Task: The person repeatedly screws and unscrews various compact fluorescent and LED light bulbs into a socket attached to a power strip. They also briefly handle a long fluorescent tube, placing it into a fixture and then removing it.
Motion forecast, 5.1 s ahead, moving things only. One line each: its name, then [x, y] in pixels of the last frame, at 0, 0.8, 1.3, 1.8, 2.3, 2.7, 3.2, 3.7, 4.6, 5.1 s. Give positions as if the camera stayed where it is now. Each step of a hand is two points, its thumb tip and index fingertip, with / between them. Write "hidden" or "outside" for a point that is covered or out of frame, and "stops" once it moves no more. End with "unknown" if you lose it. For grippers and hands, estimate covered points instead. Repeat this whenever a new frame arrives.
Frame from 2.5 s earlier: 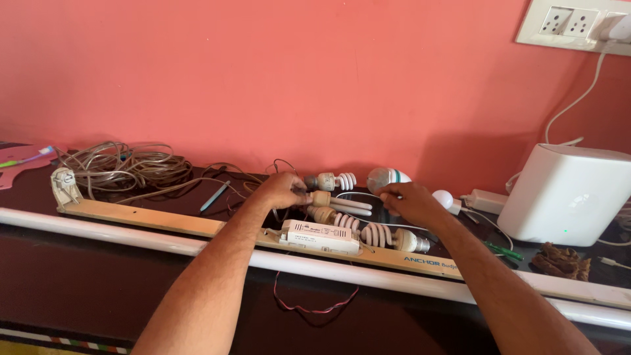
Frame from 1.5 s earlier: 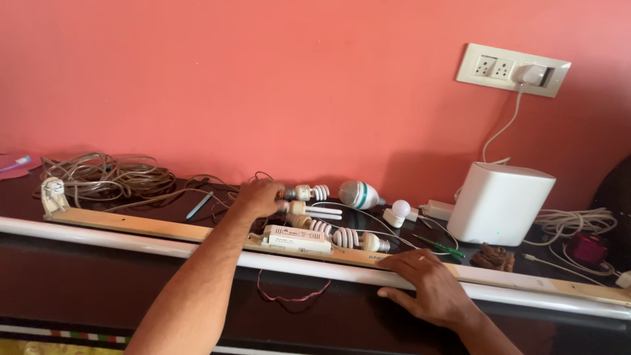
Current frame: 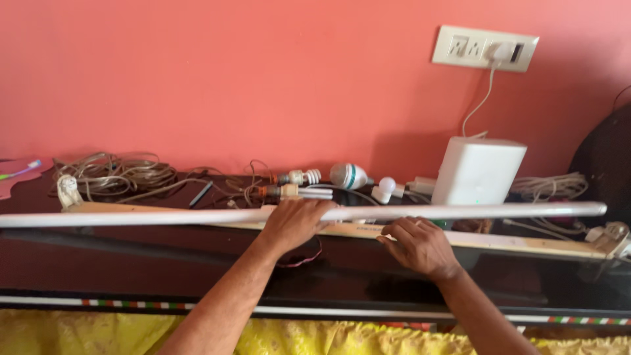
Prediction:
long white fluorescent tube: [311, 214] [324, 211] [326, 211] [318, 208] [315, 208] [316, 209] [315, 207] [318, 209] [311, 209] [317, 210]
cream tube light fixture with ballast: [335, 228] [341, 232] [337, 244] [329, 243] [329, 244] [329, 244] [329, 244] [329, 244] [308, 239] [282, 241]
left hand: [331, 227]/[331, 208] [328, 220]/[330, 200] [330, 221]/[329, 200] [326, 222]/[325, 199] [323, 220]/[324, 197] stops
right hand: [380, 241]/[389, 236] [377, 244]/[379, 228] [362, 256]/[363, 237] [364, 232]/[372, 220] [347, 227]/[355, 215] [347, 224]/[350, 205] [348, 227]/[358, 209] [355, 230]/[366, 210] [376, 256]/[374, 238] [348, 256]/[351, 238]

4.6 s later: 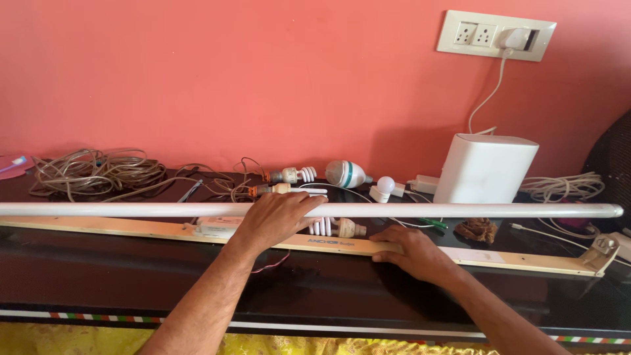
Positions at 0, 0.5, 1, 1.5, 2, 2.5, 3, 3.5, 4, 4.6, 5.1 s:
long white fluorescent tube: [301, 210] [307, 211] [296, 212] [283, 218] [275, 213] [254, 211] [266, 214] [250, 211] [256, 211] [262, 211] [264, 211]
cream tube light fixture with ballast: [301, 242] [273, 243] [247, 238] [247, 238] [247, 238] [247, 238] [247, 238] [247, 238] [247, 238] [254, 233] [259, 233]
left hand: [318, 220]/[322, 197] [314, 221]/[323, 198] [300, 219]/[312, 201] [290, 232]/[296, 206] [319, 237]/[316, 213] [329, 231]/[322, 210] [330, 235]/[318, 212] [396, 236]/[403, 201] [432, 224]/[468, 204] [433, 232]/[460, 208] [427, 231]/[458, 210]
right hand: [375, 259]/[374, 239] [345, 259]/[349, 240] [491, 240]/[484, 237] [539, 221]/[520, 223] [489, 226]/[487, 214] [467, 215]/[465, 212] [468, 222]/[461, 224] [453, 215]/[443, 222] [456, 228]/[445, 228] [497, 240]/[503, 234] [501, 237]/[505, 232]

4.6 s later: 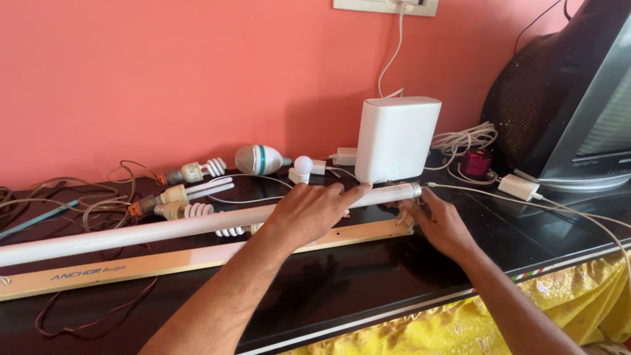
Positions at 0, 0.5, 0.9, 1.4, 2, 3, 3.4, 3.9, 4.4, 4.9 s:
long white fluorescent tube: [123, 236] [127, 234] [123, 238] [130, 234] [136, 236] [138, 237] [154, 222] [174, 197] [152, 227] [129, 250]
cream tube light fixture with ballast: [108, 270] [113, 269] [114, 272] [122, 267] [122, 271] [133, 272] [140, 269] [146, 267] stops
left hand: [343, 212]/[364, 181] [336, 211]/[363, 183] [334, 211]/[362, 183] [339, 205]/[368, 177] [345, 208]/[373, 175] [362, 215]/[374, 179] [374, 194]/[374, 164] [373, 159]/[389, 128] [358, 167]/[388, 148] [356, 196]/[357, 175]
right hand: [405, 205]/[410, 197] [407, 201]/[411, 195] [408, 202]/[413, 190] [407, 202]/[411, 198] [410, 201]/[413, 194] [420, 200]/[425, 185] [422, 196]/[420, 182] [423, 195]/[420, 181] [424, 195]/[422, 183] [426, 194]/[429, 176]

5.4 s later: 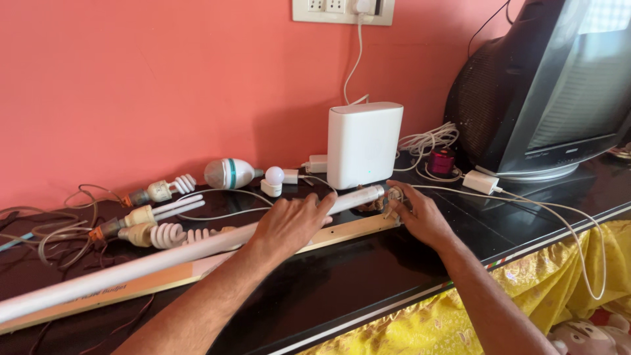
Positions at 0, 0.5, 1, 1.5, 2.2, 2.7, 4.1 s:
long white fluorescent tube: [84, 285] [92, 280] [103, 278] [103, 278] [108, 278] [97, 286] [123, 277]
cream tube light fixture with ballast: [104, 296] [104, 294] [113, 293] [113, 293] [117, 294] [109, 298] [134, 289]
left hand: [328, 220]/[326, 192] [339, 212]/[332, 198] [333, 214]/[328, 211] [331, 209]/[325, 216] [331, 209]/[329, 213] [330, 217]/[330, 210] [383, 203]/[367, 210]
right hand: [389, 200]/[389, 180] [385, 209]/[389, 179] [384, 209]/[386, 178] [381, 211]/[385, 177] [380, 214]/[383, 178] [380, 214]/[384, 177] [388, 208]/[386, 180]

